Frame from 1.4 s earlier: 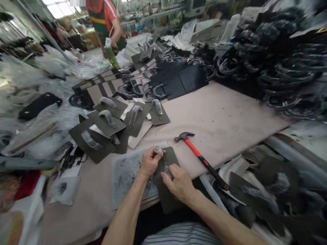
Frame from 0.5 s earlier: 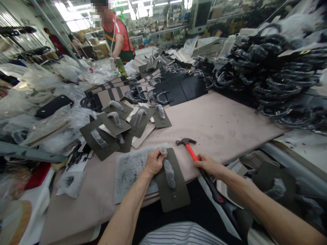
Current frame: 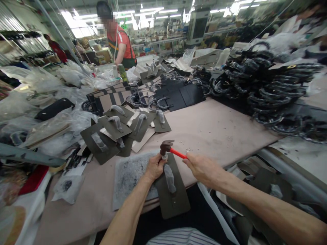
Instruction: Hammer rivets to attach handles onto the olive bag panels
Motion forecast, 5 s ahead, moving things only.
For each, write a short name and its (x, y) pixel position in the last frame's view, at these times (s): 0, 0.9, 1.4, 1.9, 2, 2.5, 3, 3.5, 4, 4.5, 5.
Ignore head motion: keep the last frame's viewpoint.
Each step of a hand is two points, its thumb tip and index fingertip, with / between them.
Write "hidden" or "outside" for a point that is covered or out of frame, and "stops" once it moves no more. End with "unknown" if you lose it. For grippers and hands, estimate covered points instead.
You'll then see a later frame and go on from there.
red and black claw hammer: (193, 163) (195, 157) (190, 150) (190, 150) (190, 150) (190, 150) (190, 150) (190, 150) (190, 150) (202, 164) (200, 162)
metal rivet punch: (163, 157) (163, 157) (142, 153) (146, 153) (146, 153) (146, 153) (148, 152) (158, 151) (161, 150) (163, 152) (164, 153)
olive bag panel with handle: (172, 185) (172, 185) (164, 159) (163, 42) hidden hidden hidden hidden hidden hidden hidden
olive bag panel with handle: (161, 121) (161, 121) (161, 121) (161, 121) (161, 121) (168, 124) (168, 178) (169, 179) (170, 177) (174, 180) (174, 180)
left hand: (165, 159)/(167, 159) (166, 159)/(168, 159) (150, 151)/(148, 150) unknown
right hand: (185, 157)/(190, 162) (182, 158)/(182, 153) (174, 152)/(169, 150) (163, 94)/(167, 91) (158, 111)/(161, 105) (160, 114)/(160, 112) (165, 171)/(164, 160) (167, 172)/(166, 170) (168, 173)/(166, 166) (196, 162)/(196, 160) (190, 156)/(193, 160)

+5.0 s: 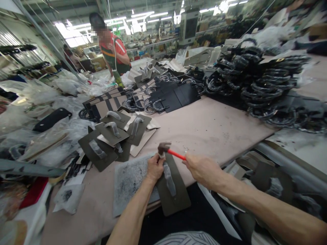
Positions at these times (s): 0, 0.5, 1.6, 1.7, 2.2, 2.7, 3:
metal rivet punch: (161, 156) (161, 156) (130, 142) (142, 147) (157, 150) (159, 150) (162, 150)
olive bag panel with handle: (172, 182) (172, 182) (171, 167) (173, 176) stops
left hand: (163, 158)/(166, 158) (163, 159)/(166, 158) (138, 142)/(136, 141) (148, 146)/(146, 145) (163, 151)/(162, 149) (164, 151)/(164, 150) (165, 153)/(166, 152)
right hand: (185, 157)/(189, 161) (185, 162)/(189, 166) (167, 163)/(169, 160) (166, 165)/(168, 162) (165, 168)/(165, 163) (192, 161)/(195, 160) (187, 162)/(189, 163)

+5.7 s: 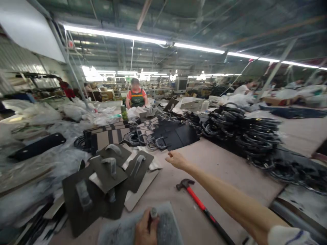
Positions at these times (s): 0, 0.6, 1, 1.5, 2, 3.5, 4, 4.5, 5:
red and black claw hammer: (203, 208) (203, 208) (203, 208) (203, 208) (210, 216) (216, 227) (208, 217) stops
metal rivet punch: (153, 215) (152, 216) (151, 225) (155, 208) (161, 209) (168, 213) (166, 214) (147, 195) (164, 209)
olive bag panel with handle: (138, 169) (139, 168) outside outside outside outside outside (177, 244) outside
left hand: (157, 218)/(158, 213) (155, 219)/(156, 216) (154, 228)/(155, 219) (162, 210)/(159, 203) (167, 211)/(167, 207) (170, 217)/(173, 216) (171, 217)/(172, 214) (157, 196)/(153, 192) (170, 211)/(168, 206)
right hand: (166, 157)/(168, 155) (145, 165)/(144, 163) (173, 220)/(171, 210) outside/(174, 240) (203, 222)/(205, 214) (208, 225)/(213, 230) outside (183, 229)/(183, 224) (170, 243)/(174, 221)

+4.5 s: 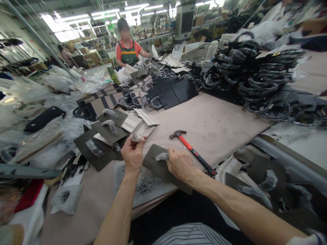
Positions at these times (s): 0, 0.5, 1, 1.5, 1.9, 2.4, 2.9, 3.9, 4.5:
red and black claw hammer: (193, 151) (193, 151) (193, 151) (191, 147) (196, 143) (197, 154) (190, 156) stops
metal rivet punch: (136, 139) (156, 149) (157, 149) (160, 150) (161, 152) (161, 151) (157, 149) (140, 163) (140, 161)
olive bag panel with handle: (166, 167) (170, 177) (172, 177) (172, 177) (172, 177) (172, 177) (170, 177) (134, 67) hidden
olive bag panel with handle: (147, 118) (147, 118) (147, 118) (147, 118) (147, 118) (147, 118) (147, 118) (147, 118) (150, 111)
left hand: (144, 139)/(141, 137) (161, 150)/(160, 148) (161, 150)/(161, 148) (163, 152)/(165, 152) (163, 153)/(165, 153) (163, 154)/(165, 152) (160, 149)/(160, 149) (143, 163)/(145, 161) (143, 162)/(144, 160)
right hand: (169, 158)/(169, 155) (161, 166)/(164, 156) (193, 154)/(196, 152) (186, 140)/(187, 147) (192, 144)/(196, 148) (191, 154)/(194, 158) (165, 166)/(166, 160) (150, 80)/(152, 79) (155, 112)/(155, 115)

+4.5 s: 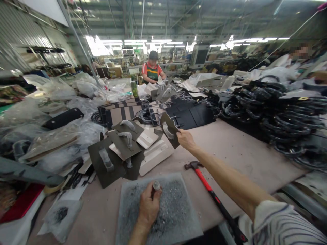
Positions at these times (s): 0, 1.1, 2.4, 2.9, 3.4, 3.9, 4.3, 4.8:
red and black claw hammer: (212, 192) (216, 199) (261, 173) (220, 195) (218, 192) stops
metal rivet punch: (156, 187) (172, 176) (179, 178) (179, 180) (170, 170) (174, 175) (175, 178) (178, 180)
olive bag panel with handle: (170, 130) (190, 218) (190, 218) (190, 218) (191, 218) (196, 221) stops
left hand: (160, 190)/(160, 187) (178, 178)/(175, 174) (180, 182)/(183, 182) (181, 184)/(183, 182) (177, 172)/(174, 172) (181, 178)/(179, 174) (182, 181)/(181, 179) (184, 184)/(184, 181)
right hand: (178, 134)/(177, 137) (219, 210)/(220, 202) (248, 183)/(245, 186) (215, 191)/(217, 195) (187, 214)/(183, 210) (182, 200)/(185, 185) (186, 205)/(184, 199) (187, 202)/(188, 205)

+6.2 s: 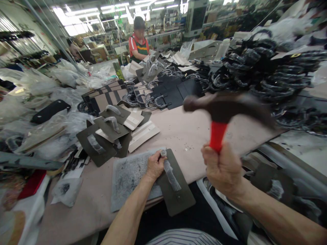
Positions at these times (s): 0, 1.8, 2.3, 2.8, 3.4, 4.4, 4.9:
red and black claw hammer: (216, 146) hidden hidden (194, 157) stops
metal rivet punch: (163, 154) (140, 162) (140, 160) (138, 161) (140, 162) (142, 154) (156, 152)
olive bag panel with handle: (175, 182) hidden hidden (162, 76) hidden hidden hidden
olive bag panel with handle: (144, 136) (144, 136) (144, 136) (144, 136) (140, 138) hidden (171, 184)
left hand: (164, 157)/(167, 156) (144, 162)/(144, 159) (144, 162)/(143, 160) (143, 162)/(143, 159) (142, 164)/(143, 160) (148, 155)/(147, 153) (161, 154)/(160, 152)

